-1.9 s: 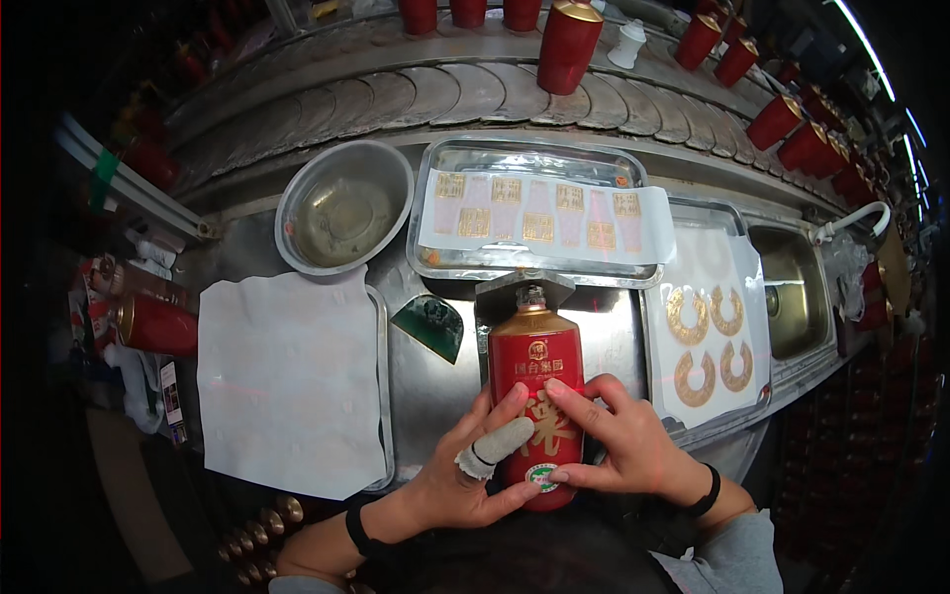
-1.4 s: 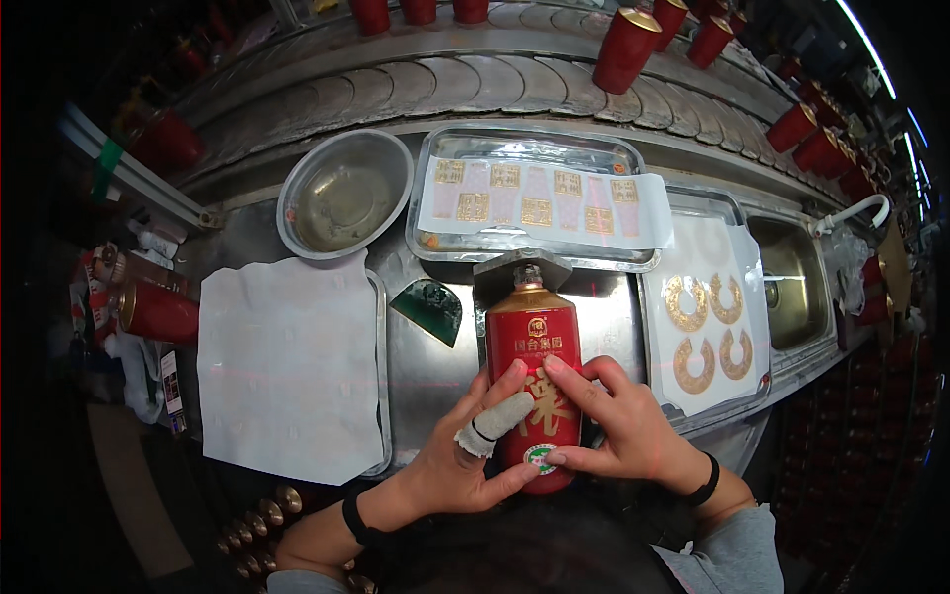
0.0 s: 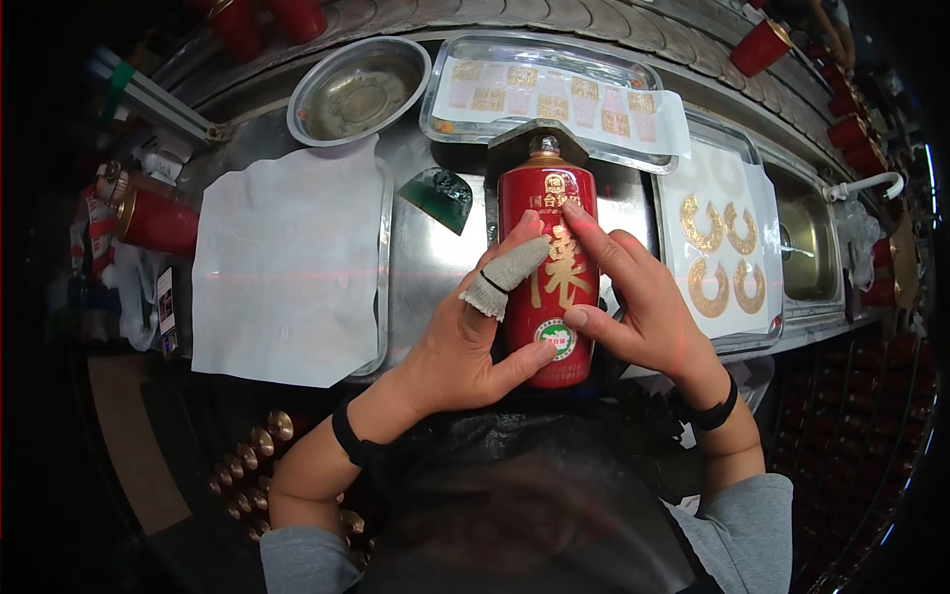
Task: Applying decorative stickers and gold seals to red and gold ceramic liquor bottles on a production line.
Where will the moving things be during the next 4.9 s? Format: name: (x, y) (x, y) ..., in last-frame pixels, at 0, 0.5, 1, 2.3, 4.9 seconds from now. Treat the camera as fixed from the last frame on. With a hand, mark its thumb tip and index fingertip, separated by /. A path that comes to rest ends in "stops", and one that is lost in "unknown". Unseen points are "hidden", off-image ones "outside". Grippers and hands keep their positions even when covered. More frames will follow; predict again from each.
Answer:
right hand: (568, 319)/(571, 208) (566, 328)/(568, 218) (568, 327)/(568, 224) (579, 346)/(576, 231) (589, 192)/(592, 167)

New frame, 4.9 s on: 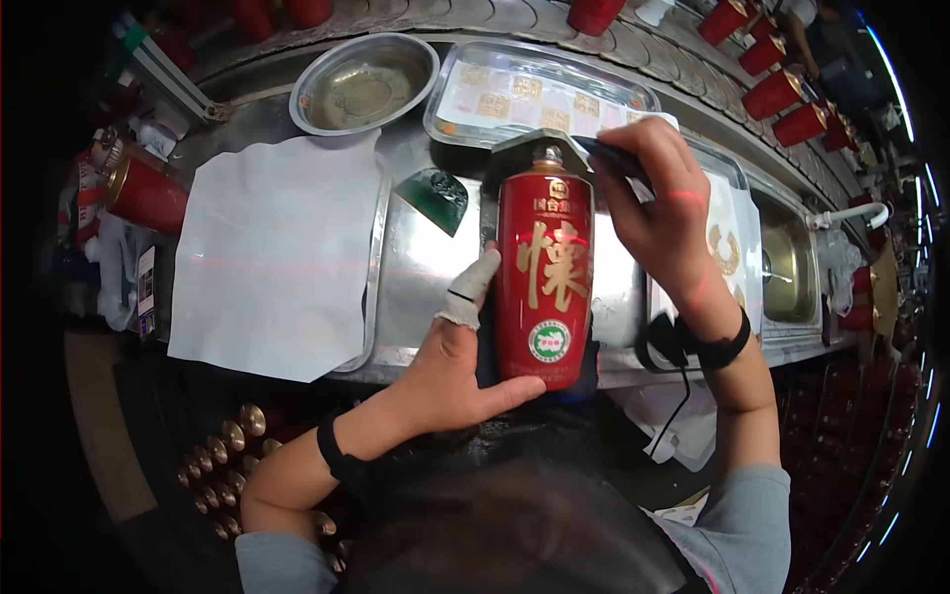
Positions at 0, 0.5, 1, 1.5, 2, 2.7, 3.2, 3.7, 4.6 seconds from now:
dark blue scraper card: (612, 156) (545, 298) (576, 177) (620, 345) (611, 228) (551, 402) (538, 386) (549, 416) (567, 332)
left hand: (533, 386)/(488, 253) (495, 371)/(439, 249) (518, 393)/(489, 273) (527, 374)/(490, 267) (526, 379)/(494, 274) (518, 368)/(494, 280) (512, 364)/(485, 279) (524, 373)/(499, 274) (538, 375)/(512, 270)
right hand: (577, 196)/(583, 171) (567, 346)/(564, 328) (560, 203)/(569, 186) (602, 339)/(622, 332) (611, 209)/(630, 213) (563, 388)/(567, 372) (541, 419)/(541, 414) (557, 425)/(558, 413) (587, 334)/(598, 332)

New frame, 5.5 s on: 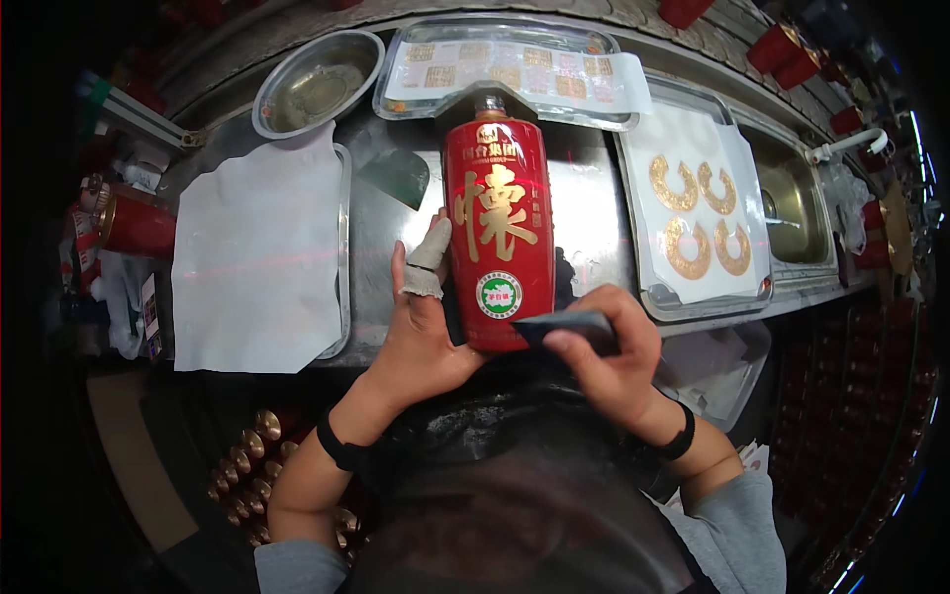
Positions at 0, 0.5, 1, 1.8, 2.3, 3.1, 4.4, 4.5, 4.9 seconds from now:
dark blue scraper card: (564, 330) (580, 188) (614, 225) (652, 165) (633, 105) (633, 96) hidden hidden hidden
square gold character decal: (597, 65) (597, 65) (597, 65) (597, 65) (599, 60) (602, 51) (504, 194) stops
left hand: (516, 336)/(452, 221) (512, 336)/(452, 228) (509, 349)/(488, 252) (499, 361)/(518, 276) (493, 356)/(527, 294) (496, 350)/(522, 275) (506, 254)/(445, 174) stops
right hand: (570, 313)/(593, 303) (555, 190)/(578, 187) (604, 211)/(614, 202) (641, 108)/(640, 103) (609, 70)/(609, 59) (610, 51)/(612, 48) (511, 189)/(539, 146) (505, 195)/(537, 145) (517, 176)/(536, 141)

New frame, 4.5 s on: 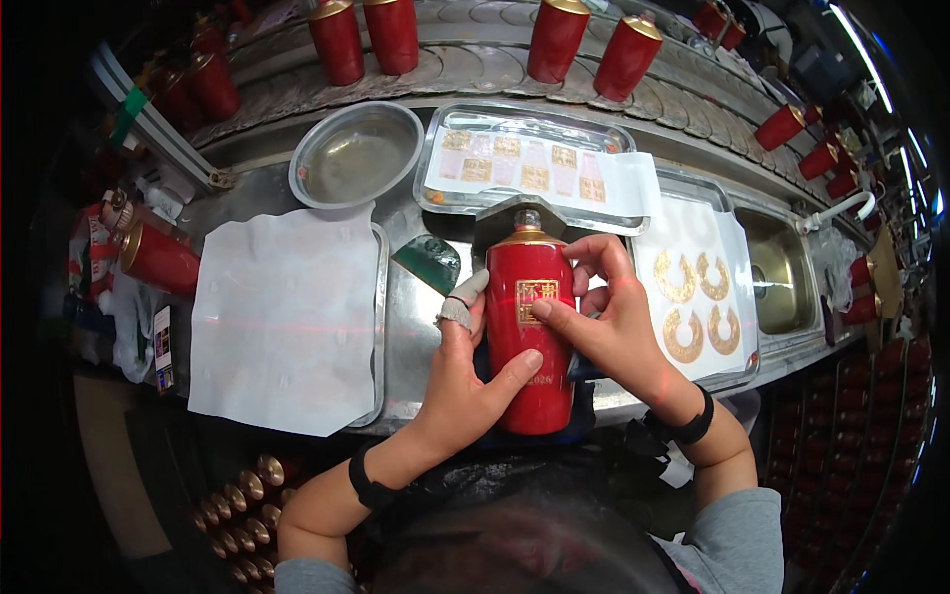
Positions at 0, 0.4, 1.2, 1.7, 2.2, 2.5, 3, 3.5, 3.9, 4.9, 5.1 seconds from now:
red ceramic bottle with gold lettering: (530, 330) (531, 326) (532, 326) (533, 327) (538, 330) (540, 325) (540, 328) (530, 331) (538, 333) (555, 341) (584, 316)
dark blue scraper card: hidden hidden hidden (605, 340) (585, 349) (550, 335) (531, 424) (592, 253) (565, 285) (639, 297) hidden
square gold character decal: (537, 301) (537, 301) (539, 301) (540, 301) (549, 306) (553, 300) (554, 305) (538, 301) (542, 303) (564, 309) (594, 285)
left hand: (537, 354)/(485, 274) (537, 350)/(483, 272) (538, 348)/(483, 274) (539, 352)/(484, 275) (547, 374)/(493, 284) (537, 369)/(491, 284) (505, 357)/(500, 294) (524, 362)/(488, 293) (525, 369)/(500, 293) (557, 250)/(538, 239) (599, 216)/(562, 208)
right hand: (539, 302)/(567, 255) (550, 287)/(566, 252) (548, 285)/(565, 253) (588, 261)/(588, 252) (579, 338)/(589, 305) (576, 350)/(561, 337) (559, 409)/(532, 405) (577, 310)/(576, 298) (575, 304)/(580, 289) (641, 301)/(639, 281) (673, 340)/(674, 305)

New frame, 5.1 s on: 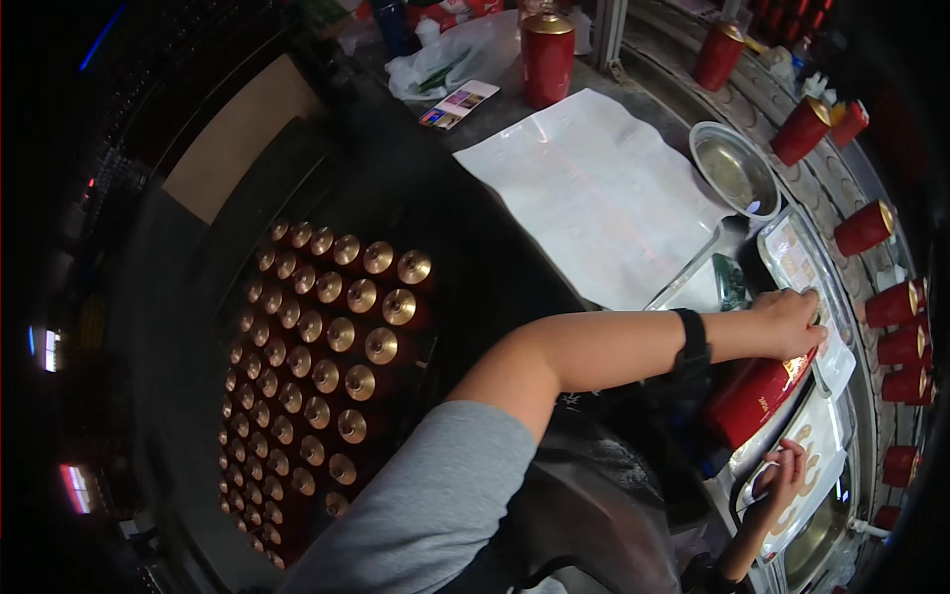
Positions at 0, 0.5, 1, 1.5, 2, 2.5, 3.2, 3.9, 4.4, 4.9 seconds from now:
red ceramic bottle with gold lettering: (762, 386) (737, 393) (236, 493) (305, 512) (280, 514) hidden hidden hidden hidden hidden
square gold character decal: (796, 365) (762, 374) hidden hidden hidden hidden hidden hidden hidden hidden
plain red ceramic bottle with gold top: (546, 58) (546, 58) (546, 58) (546, 58) (546, 58) (546, 58) (546, 58) (536, 69) (669, 167) (711, 347)
left hand: (822, 334)/(803, 315) (784, 305)/(771, 288) (221, 497)/(206, 499) (293, 514)/(287, 516) (277, 494)/(272, 496) (308, 350)/(299, 339) (434, 290)/(435, 272) (555, 57)/(512, 29) (677, 114)/(656, 65) (733, 248)/(730, 272)
right hand: (774, 458)/(791, 438) (695, 473)/(768, 412) (575, 443)/(559, 348) (576, 396)/(554, 325) (608, 421)/(626, 345) (670, 430)/(713, 370) (744, 365)/(778, 320) (852, 301)/(865, 288) (754, 414)/(796, 369) (685, 448)/(752, 377)

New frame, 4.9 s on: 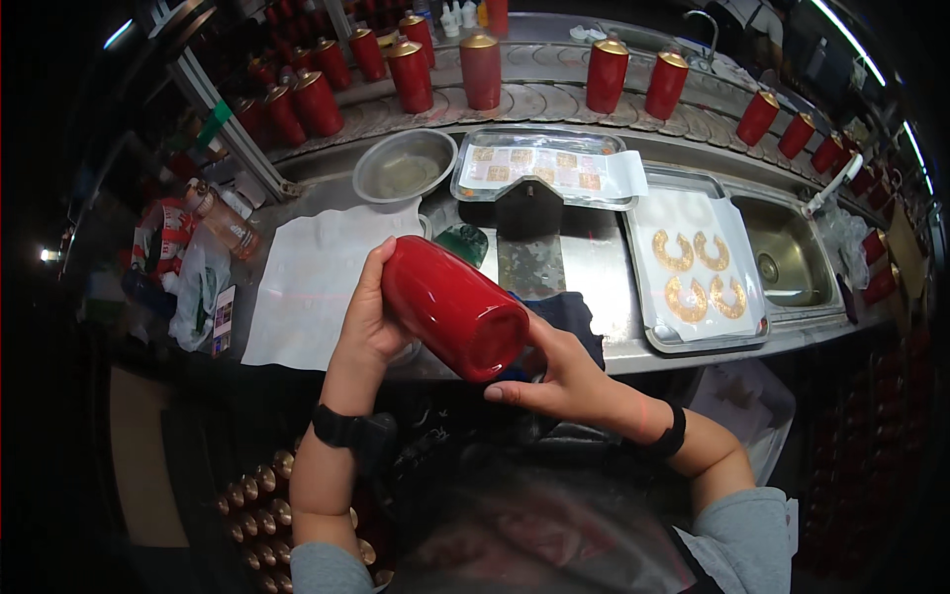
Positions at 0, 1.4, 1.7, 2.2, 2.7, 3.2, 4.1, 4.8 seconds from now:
plain red ceramic bottle with gold top: (450, 307) (446, 265) stops
large white paper sheet: (324, 287) (324, 287) (324, 287) (324, 287) (330, 287) (337, 279) (349, 226) (339, 241)
left hand: (390, 237)/(418, 245) (384, 339)/(371, 284) (371, 365)/(364, 336) (370, 352)/(366, 336) (366, 352)/(373, 337) (350, 324)/(365, 301) (321, 246)/(320, 194) (328, 264)/(348, 232)
right hand: (492, 394)/(497, 291) (600, 329)/(599, 287) (573, 327)/(568, 285) (554, 310)/(549, 269) (526, 329)/(518, 298) (413, 399)/(398, 369) (425, 399)/(398, 363) (417, 398)/(388, 366)

